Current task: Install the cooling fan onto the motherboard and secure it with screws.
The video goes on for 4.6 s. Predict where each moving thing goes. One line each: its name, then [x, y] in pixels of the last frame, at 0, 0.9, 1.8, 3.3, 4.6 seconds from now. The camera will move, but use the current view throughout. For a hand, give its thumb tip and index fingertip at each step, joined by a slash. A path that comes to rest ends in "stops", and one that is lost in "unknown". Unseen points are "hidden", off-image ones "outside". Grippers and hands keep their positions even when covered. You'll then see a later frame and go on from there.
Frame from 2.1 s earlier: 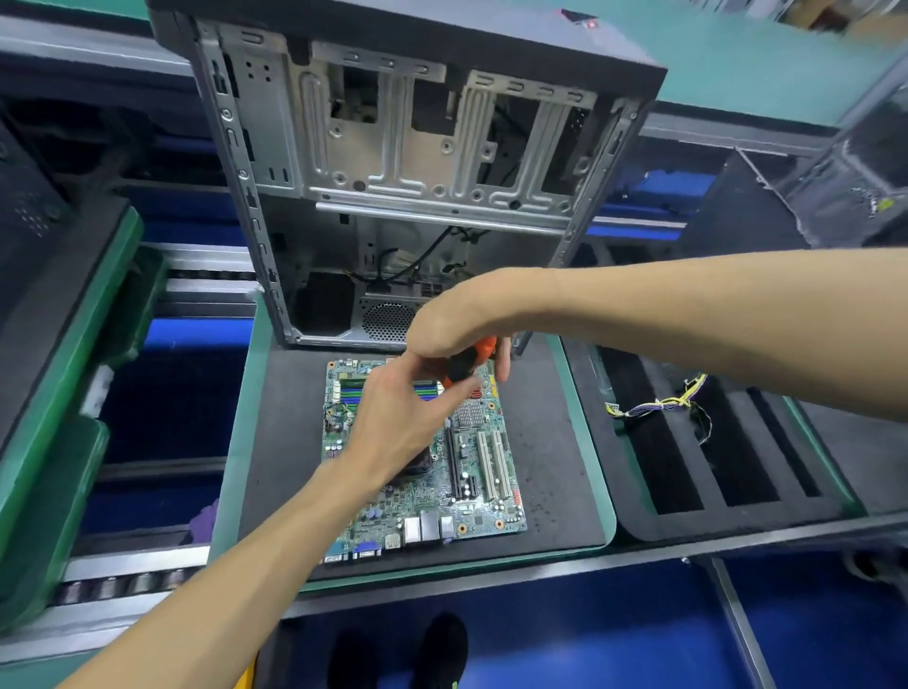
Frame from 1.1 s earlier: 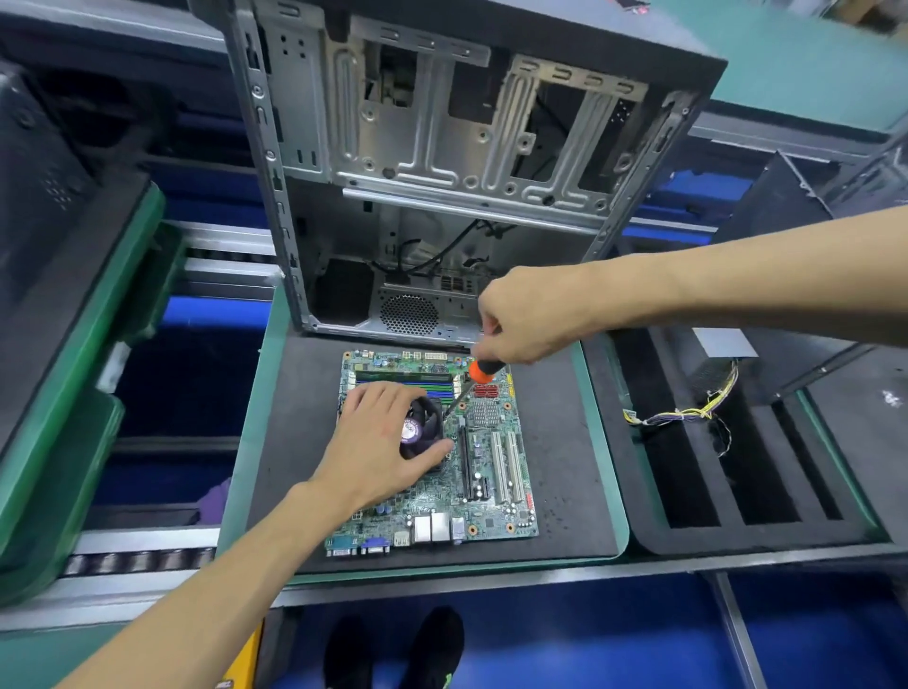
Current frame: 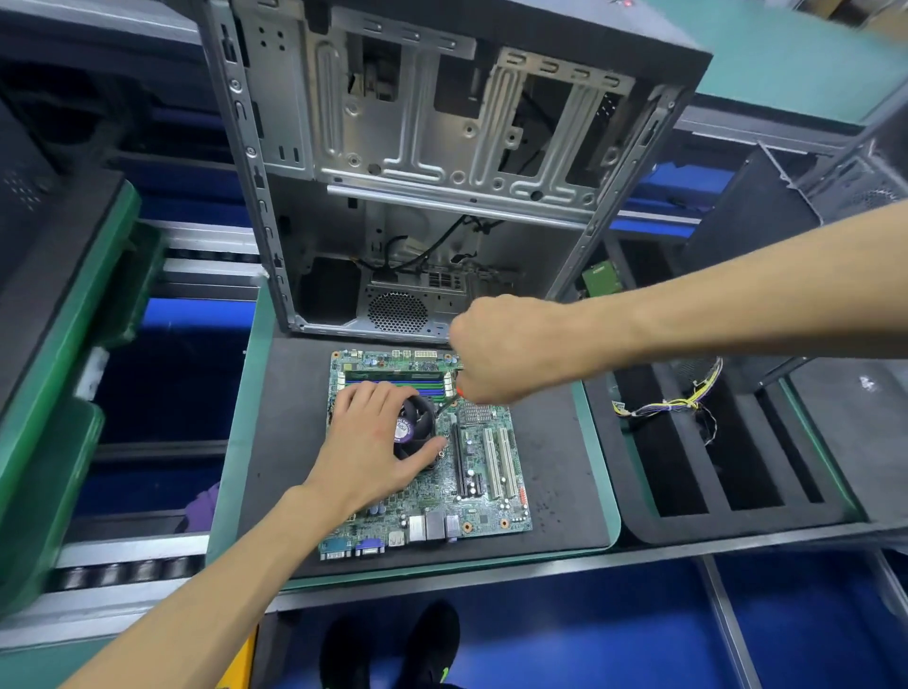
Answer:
orange and black screwdriver: [458, 391] [468, 376] [468, 384] [472, 370] [511, 423]
left hand: [443, 436]/[418, 403] [441, 434]/[413, 403] [442, 435]/[415, 405] [441, 434]/[415, 403] [448, 473]/[416, 401]
right hand: [468, 363]/[494, 366] [481, 375]/[502, 367] [472, 356]/[498, 351] [475, 358]/[488, 368] [522, 434]/[516, 421]

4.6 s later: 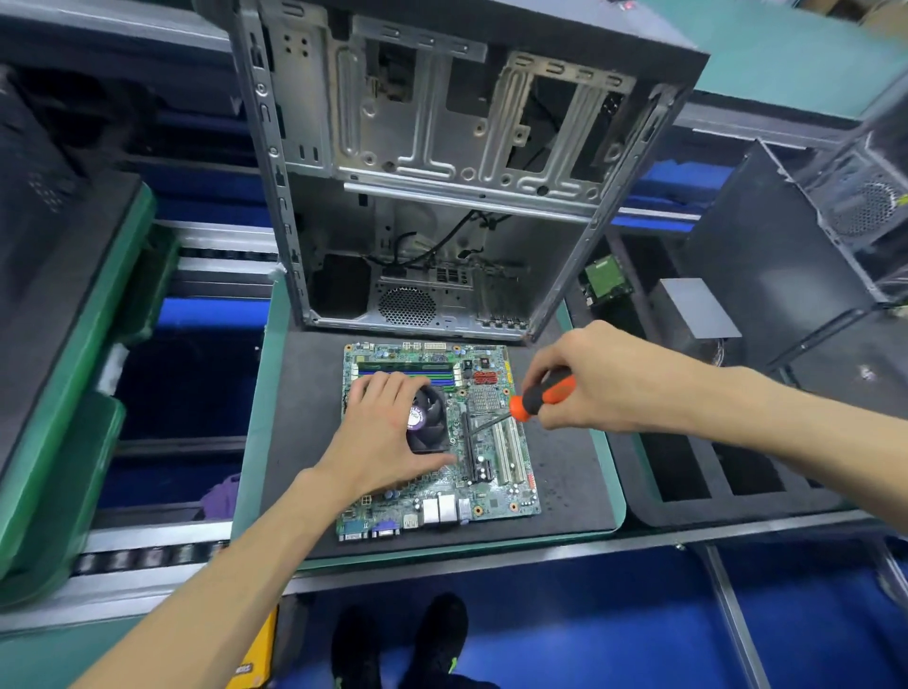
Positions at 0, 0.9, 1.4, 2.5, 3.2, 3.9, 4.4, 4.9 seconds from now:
orange and black screwdriver: [521, 406] [514, 410] [491, 400] [494, 406] [496, 409] [482, 415] [489, 387] [417, 402]
left hand: [459, 457]/[427, 390] [456, 455]/[426, 392] [456, 456]/[427, 391] [458, 455]/[430, 392] [458, 453]/[428, 393] [457, 454]/[427, 393] [439, 449]/[410, 382] [382, 461]/[373, 434]
right hand: [532, 416]/[526, 404] [524, 416]/[516, 403] [503, 377]/[481, 390] [511, 412]/[531, 413] [513, 397]/[529, 389] [503, 402]/[516, 395] [495, 384]/[520, 381] [434, 399]/[426, 388]

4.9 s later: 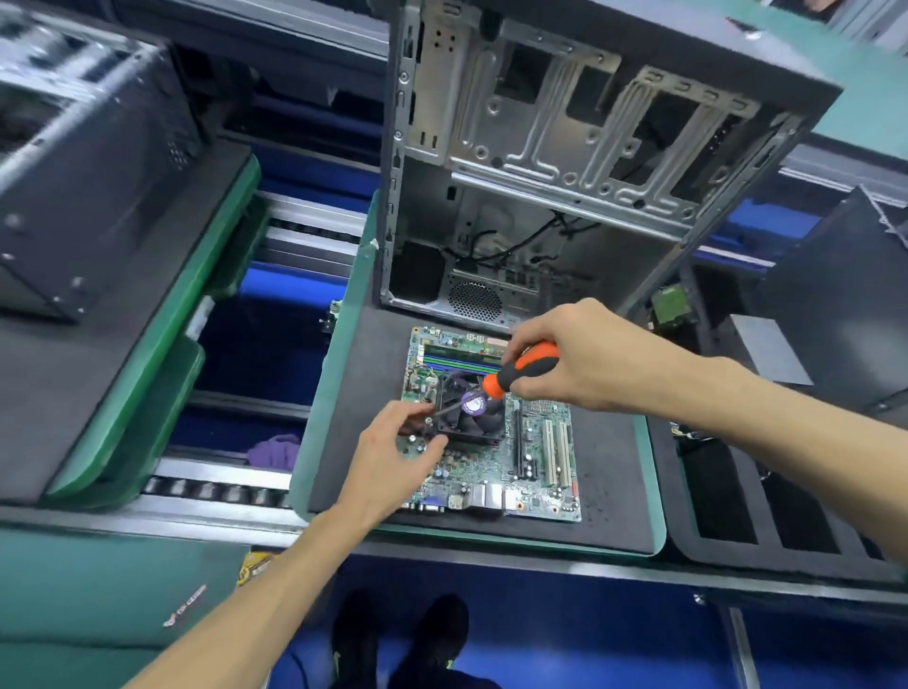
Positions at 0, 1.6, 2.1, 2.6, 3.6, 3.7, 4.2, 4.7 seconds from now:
orange and black screwdriver: [495, 384] [431, 386] [429, 385] [423, 377] [435, 386] [434, 384] [432, 387] [434, 394]
right hand: [512, 384]/[505, 372] [428, 350]/[451, 351] [425, 345]/[445, 341] [420, 355]/[418, 353] [442, 369]/[413, 356] [434, 352]/[410, 357] [401, 352]/[434, 334] [417, 370]/[420, 343]

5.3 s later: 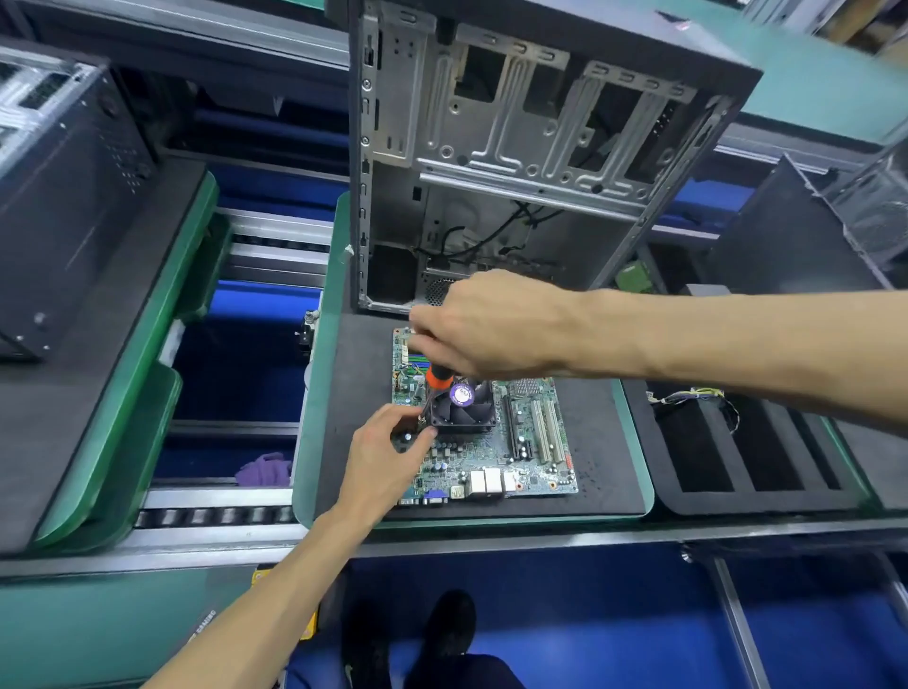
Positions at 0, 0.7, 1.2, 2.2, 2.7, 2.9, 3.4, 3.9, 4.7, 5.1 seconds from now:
orange and black screwdriver: [438, 378] [446, 372] [462, 324] [467, 333] [468, 329] [468, 329] [454, 333] [439, 336] [436, 328] [432, 327]
left hand: [433, 431]/[425, 415] [433, 431]/[428, 415] [417, 393]/[421, 379] [420, 389]/[425, 383] [422, 387]/[425, 381] [422, 388]/[426, 381] [421, 387]/[425, 382] [420, 393]/[421, 381] stops
right hand: [407, 341]/[431, 322] [424, 337]/[444, 318] [481, 312]/[474, 300] [482, 324]/[476, 312] [486, 319]/[477, 307] [487, 319]/[478, 308] [487, 327]/[463, 327] [427, 316]/[431, 305] [449, 318]/[410, 287] [422, 303]/[410, 262]

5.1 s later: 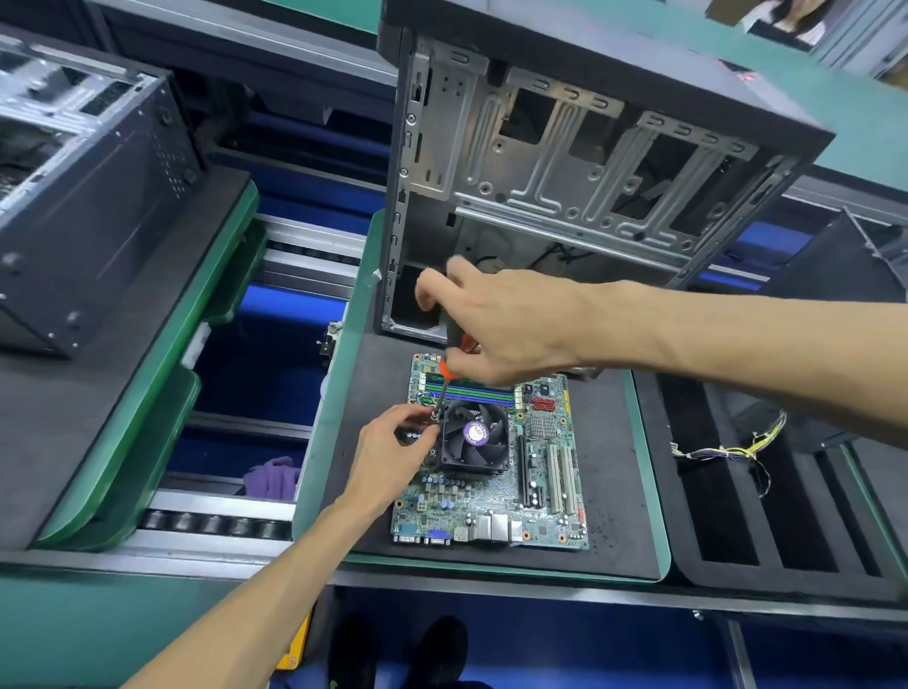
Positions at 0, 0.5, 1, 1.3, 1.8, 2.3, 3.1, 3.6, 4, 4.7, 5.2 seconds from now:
orange and black screwdriver: [450, 367] [457, 369] [463, 369] [450, 374] [439, 381] [442, 379] [495, 353] [611, 427] [645, 451] [646, 455] [649, 460]
left hand: [433, 427]/[433, 413] [431, 430]/[432, 413] [431, 431]/[433, 414] [429, 431]/[432, 415] [430, 432]/[432, 414] [430, 433]/[433, 416] [397, 410]/[413, 404] [473, 389]/[495, 381] [510, 402]/[524, 393] [471, 381]/[482, 371] [436, 383]/[400, 412]
right hand: [442, 342]/[433, 297] [437, 324]/[453, 291] [447, 315]/[483, 306] [457, 357]/[437, 337] [442, 370]/[418, 350] [455, 367]/[418, 355] [503, 348]/[542, 336] [612, 442]/[614, 436] [639, 464]/[650, 465] [651, 446]/[657, 458] [564, 429]/[572, 436]

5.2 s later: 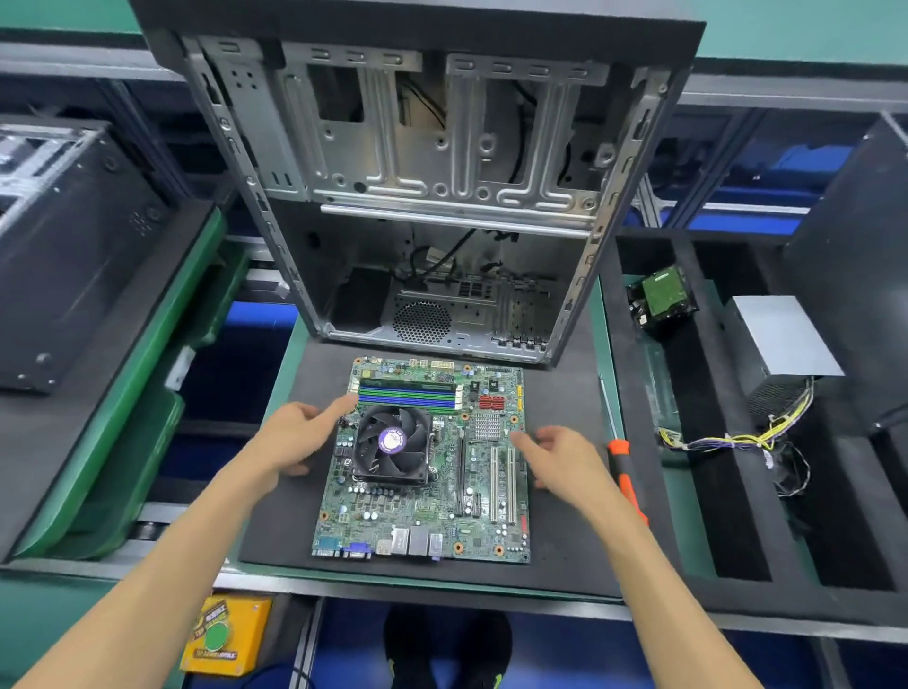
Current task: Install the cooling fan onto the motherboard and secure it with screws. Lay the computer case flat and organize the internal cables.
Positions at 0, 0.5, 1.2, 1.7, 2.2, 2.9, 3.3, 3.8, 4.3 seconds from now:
green motherboard with cooling fan: [428, 456] [430, 459] [621, 532] [824, 568] [793, 526] [788, 514] stops
open black computer case: [433, 185] [433, 185] [433, 185] [433, 185] [433, 185] [433, 185] [433, 185] [434, 165] [431, 160]
left hand: [356, 391]/[330, 422] [375, 432]/[359, 439] [575, 485]/[504, 465] [795, 524]/[709, 531] [784, 499]/[717, 503] [741, 438]/[662, 423] [511, 350]/[493, 356] [286, 242]/[239, 230] [292, 245]/[283, 242]
right hand: [510, 427]/[534, 433] [492, 421]/[534, 443] [688, 496]/[737, 516] [875, 535]/outside [857, 499]/[885, 506] [844, 412]/[849, 399] [597, 323]/[619, 297] [574, 260]/[633, 228] [584, 266]/[595, 245]

